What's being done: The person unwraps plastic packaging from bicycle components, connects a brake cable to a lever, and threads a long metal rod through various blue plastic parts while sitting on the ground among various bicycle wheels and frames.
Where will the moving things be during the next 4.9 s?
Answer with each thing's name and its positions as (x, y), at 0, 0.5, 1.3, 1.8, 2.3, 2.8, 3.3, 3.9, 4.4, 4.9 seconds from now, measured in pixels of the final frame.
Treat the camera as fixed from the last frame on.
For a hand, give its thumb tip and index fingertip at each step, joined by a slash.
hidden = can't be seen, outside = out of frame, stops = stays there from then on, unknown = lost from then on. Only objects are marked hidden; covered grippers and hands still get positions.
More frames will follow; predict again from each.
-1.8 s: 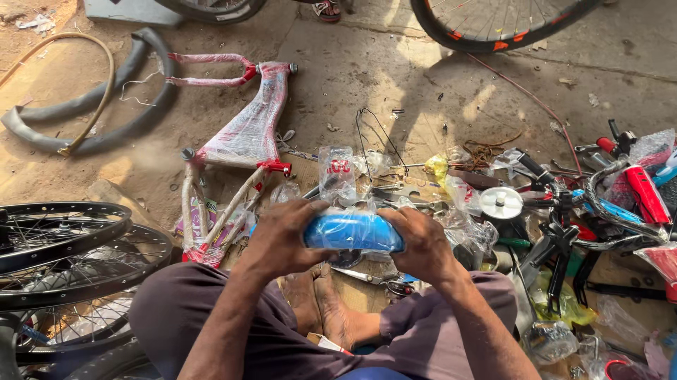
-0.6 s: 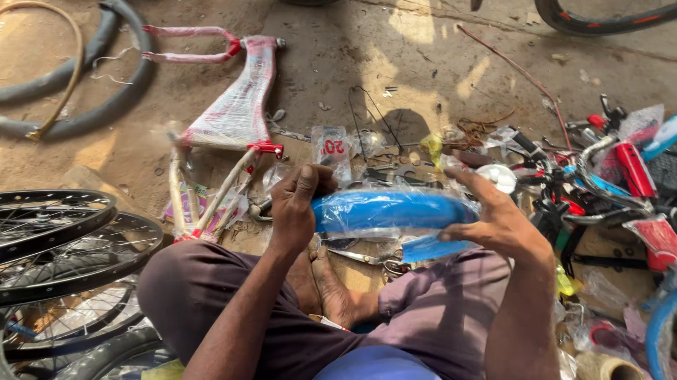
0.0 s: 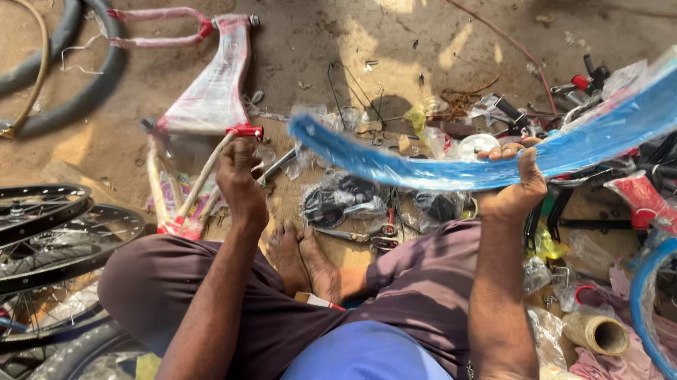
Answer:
blue plastic-wrapped mudguard: (492, 172) (243, 165) (202, 141) (188, 142) (182, 149) (181, 158) (174, 160) (250, 151) (263, 128) (322, 176)
large clear bag of black parts: (338, 201) (338, 201) (314, 198) stops
black pedal in a clear bag: hidden (377, 164) (377, 164) (371, 168) (371, 167) (351, 177) (339, 188) (351, 186) stops
left hand: (239, 140)/(248, 140) (234, 133)/(204, 116) (221, 144)/(192, 130) (215, 141)/(176, 128) (210, 154)/(152, 145) (215, 156)/(153, 151) (205, 162)/(143, 163) (283, 159)/(232, 135) (291, 145)/(265, 141) (325, 154)/(321, 135)
right hand: (523, 148)/(521, 138) (409, 172)/(400, 162) (329, 239)/(334, 225) (385, 200)/(393, 185) (385, 193)/(389, 185) (368, 204)/(364, 191) (339, 219)/(336, 212) (369, 201)/(364, 193) (377, 175)/(374, 174) (374, 209)/(367, 209)

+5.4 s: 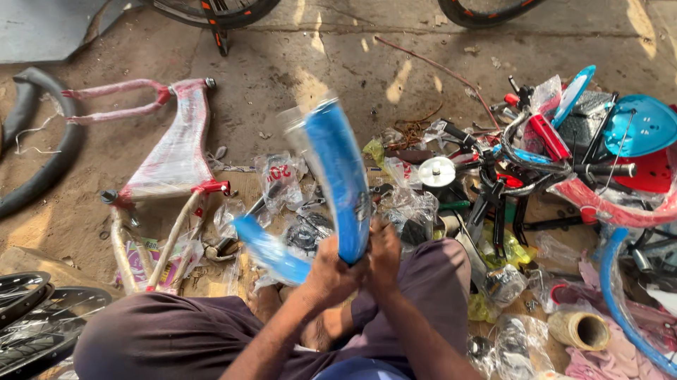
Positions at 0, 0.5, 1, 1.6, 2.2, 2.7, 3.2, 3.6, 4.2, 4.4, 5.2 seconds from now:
blue plastic-wrapped mudguard: (349, 234) (299, 306) (272, 321) (261, 311) (261, 311) (261, 311) (261, 311) (261, 311) (261, 311) (263, 311) (215, 174)
small round red and white reflector: hidden hidden hidden (326, 244) (332, 247) (335, 249) (337, 254) (335, 247) (327, 248) (343, 235) (367, 224)
left hand: (362, 255)/(368, 240) (346, 298)/(346, 275) (327, 301)/(324, 288) (332, 248)/(329, 237) (335, 249)/(331, 244) (340, 255)/(335, 243) (340, 259)/(338, 247) (337, 256)/(336, 241) (328, 255)/(321, 234) (339, 278)/(322, 250) (242, 186)/(241, 182)
right hand: (374, 228)/(365, 227) (392, 220)/(380, 221) (383, 224)/(379, 229) (337, 243)/(333, 242) (343, 244)/(339, 241) (343, 245)/(337, 244) (342, 248)/(338, 241) (353, 236)/(344, 234) (335, 248)/(330, 244) (346, 237)/(343, 234) (373, 219)/(367, 216)

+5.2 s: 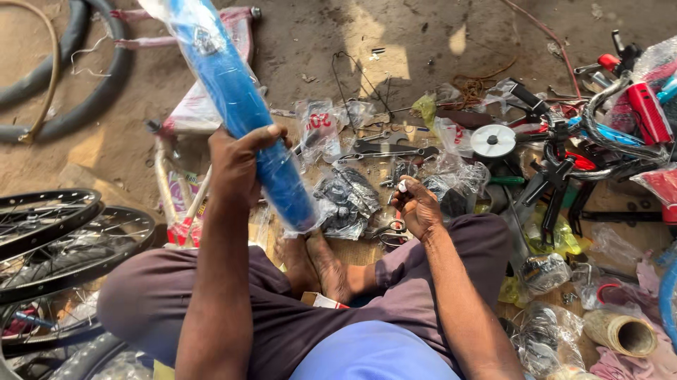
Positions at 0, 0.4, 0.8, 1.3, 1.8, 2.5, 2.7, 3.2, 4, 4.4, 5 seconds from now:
blue plastic-wrapped mudguard: (245, 114) (256, 142) (335, 201) (372, 243) (382, 245) (383, 255) (368, 265) (282, 264) (273, 261) (246, 234) (246, 236)
small round red and white reflector: (402, 187) (400, 188) (379, 137) (399, 134) (418, 132) (434, 145) (450, 148) hidden hidden hidden hidden
left hand: (273, 131)/(273, 126) (291, 164)/(284, 151) (357, 247)/(353, 236) (384, 265)/(389, 254) (388, 263)/(395, 251) (395, 266)/(395, 262) (391, 265)/(387, 259) (313, 255)/(308, 248) (329, 248)/(328, 209) (286, 207)/(292, 181) (288, 202)/(281, 183)
right hand: (409, 183)/(404, 178) (409, 183)/(399, 185) (391, 138)/(383, 132) (411, 122)/(398, 123) (432, 122)/(418, 121) (445, 144)/(444, 140) (457, 147)/(456, 149) (386, 195)/(385, 206) (372, 208)/(371, 214) (324, 180)/(325, 183) (305, 171)/(308, 175)

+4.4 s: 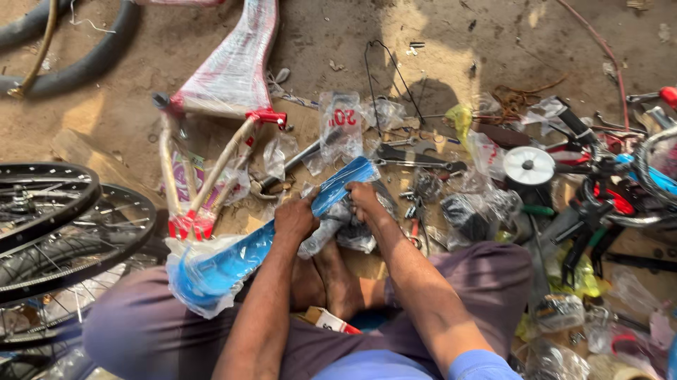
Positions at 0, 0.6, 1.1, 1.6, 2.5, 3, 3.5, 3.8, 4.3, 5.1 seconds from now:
blue plastic-wrapped mudguard: (264, 239) (265, 244) (272, 237) (270, 244) (288, 239) (293, 243) stops
black bent wire mudguard stay: (388, 76) (388, 76) (391, 71) (394, 65) (318, 157) (311, 158) (328, 153) (334, 170) stops
crumpled clear plastic bag: (385, 114) (385, 114) (385, 114) (377, 113) (299, 144) stops
left hand: (310, 215)/(319, 188) (311, 208)/(305, 185) (313, 208)/(306, 179) (310, 210)/(308, 179) (314, 188)/(314, 194) (318, 193)/(318, 202) (325, 175)/(321, 181) stops
right hand: (348, 186)/(349, 189) (330, 175)/(334, 179) (396, 115)/(398, 116) (379, 95)/(379, 98) (313, 147)/(316, 144) (306, 148)/(308, 146) (302, 171)/(298, 166) (386, 199)/(385, 197) (403, 192)/(398, 189) (409, 122)/(409, 120)

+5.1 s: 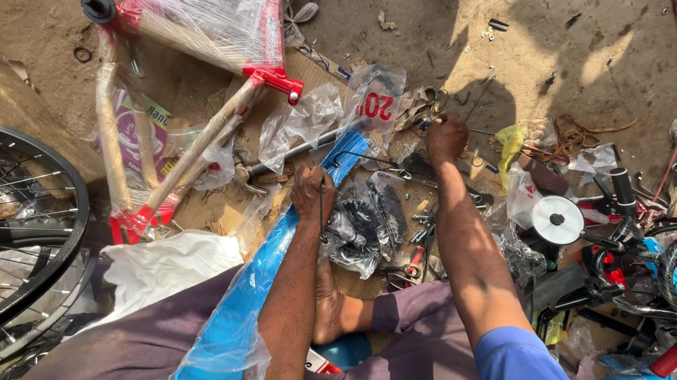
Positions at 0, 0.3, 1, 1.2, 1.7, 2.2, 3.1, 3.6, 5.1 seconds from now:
right hand: (441, 124)/(440, 119) (381, 161)/(381, 157) (339, 164)/(342, 161) (336, 164)/(341, 162) (338, 163)/(341, 159) (345, 169)/(341, 161) (427, 209)/(421, 195) (416, 202)/(416, 197) (396, 189)/(395, 189)

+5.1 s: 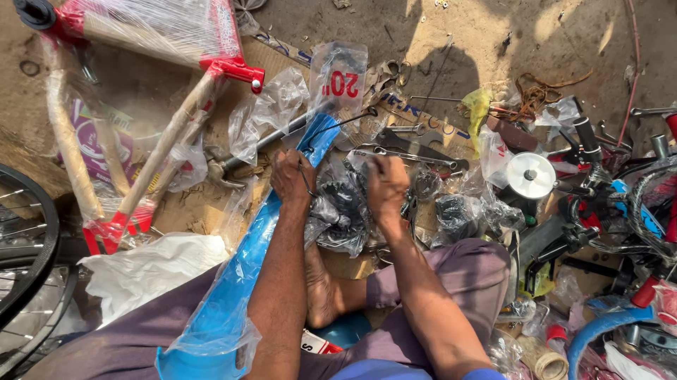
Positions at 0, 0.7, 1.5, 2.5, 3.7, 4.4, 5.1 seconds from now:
right hand: (372, 161)/(372, 161) (390, 170)/(391, 166) (316, 149)/(317, 142) (313, 148)/(318, 146) (310, 146)/(317, 142) (390, 169)/(393, 159) (317, 148)/(317, 142)

